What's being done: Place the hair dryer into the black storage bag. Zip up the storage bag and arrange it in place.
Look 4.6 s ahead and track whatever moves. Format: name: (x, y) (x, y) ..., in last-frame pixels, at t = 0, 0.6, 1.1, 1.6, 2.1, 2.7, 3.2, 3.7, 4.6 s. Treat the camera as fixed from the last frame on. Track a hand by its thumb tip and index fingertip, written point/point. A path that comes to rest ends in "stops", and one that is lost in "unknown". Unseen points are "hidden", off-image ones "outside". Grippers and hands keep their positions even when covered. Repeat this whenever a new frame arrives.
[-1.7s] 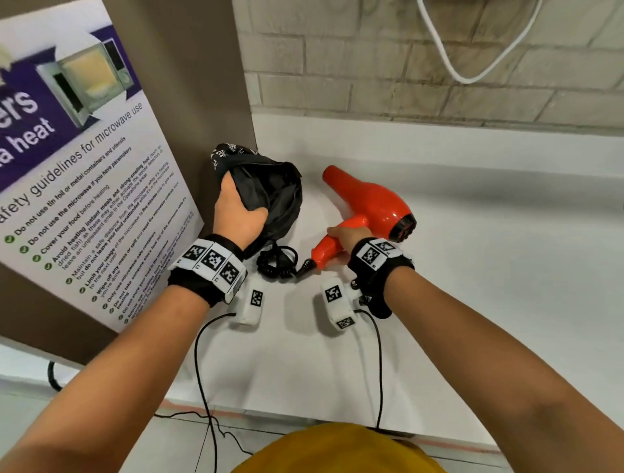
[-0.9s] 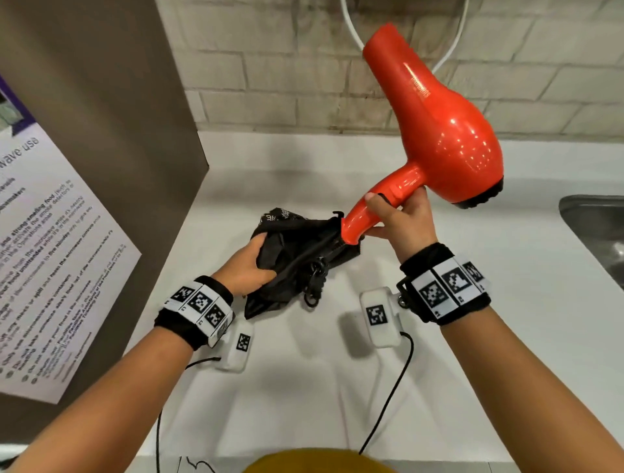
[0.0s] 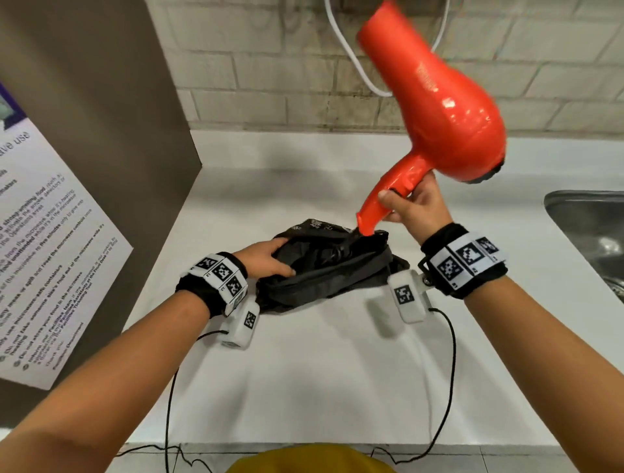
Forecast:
red hair dryer: (447, 115) (338, 177) (340, 178) (350, 184) (359, 183) (337, 208) (351, 206) (347, 218) (299, 187)
black storage bag: (327, 268) (316, 263) (311, 253) (308, 249) (313, 256) (314, 254) (327, 231) (327, 235) (341, 225)
left hand: (297, 278)/(296, 243) (275, 249)/(262, 230) (249, 208)/(266, 192) (255, 193)/(274, 175) (258, 213)/(289, 184) (294, 187)/(322, 167) (331, 205)/(351, 161) (332, 217)/(348, 154) (304, 214)/(300, 163)
right hand: (379, 193)/(398, 168) (364, 232)/(359, 187) (362, 234)/(363, 200) (369, 239)/(372, 218) (372, 243)/(376, 208) (377, 249)/(362, 220) (366, 249)/(360, 213) (349, 250)/(352, 215) (437, 176)/(429, 173)

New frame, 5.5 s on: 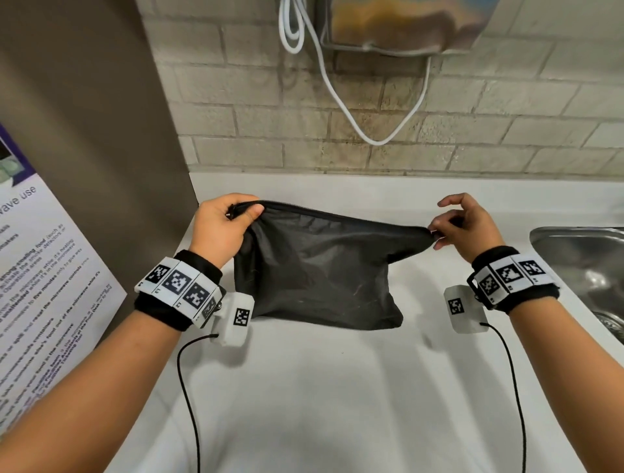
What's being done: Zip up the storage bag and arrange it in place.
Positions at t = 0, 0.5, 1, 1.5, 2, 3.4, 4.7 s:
black storage bag: (322, 268) (304, 272) (283, 283) (283, 287) (276, 284) (304, 265) (293, 242)
left hand: (257, 205)/(257, 196) (265, 210)/(266, 197) (268, 232)/(275, 220) (275, 236)/(277, 208) (268, 225)/(270, 218) (231, 227)/(252, 238) (203, 231)/(217, 216)
right hand: (440, 222)/(440, 211) (346, 242)/(338, 244) (274, 237)/(285, 235) (278, 224)/(277, 230) (277, 217)/(283, 238) (412, 217)/(408, 225) (408, 204)/(383, 208)

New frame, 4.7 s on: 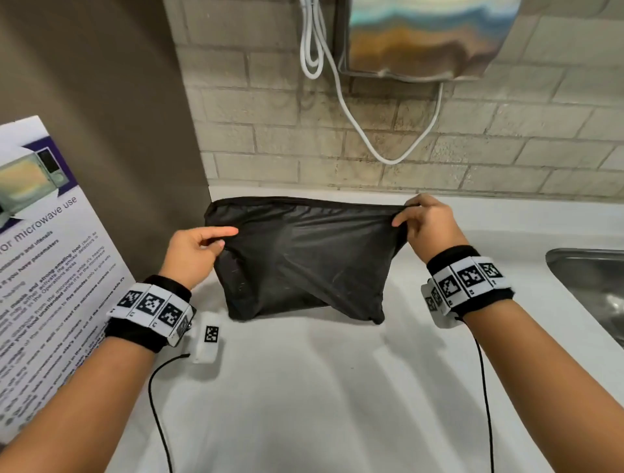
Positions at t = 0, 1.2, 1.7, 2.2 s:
black storage bag: (307, 256) (266, 258) (258, 242) (261, 239)
right hand: (420, 222)/(395, 225) (326, 210)/(317, 211) (308, 199)/(304, 198) (305, 217)/(306, 219)

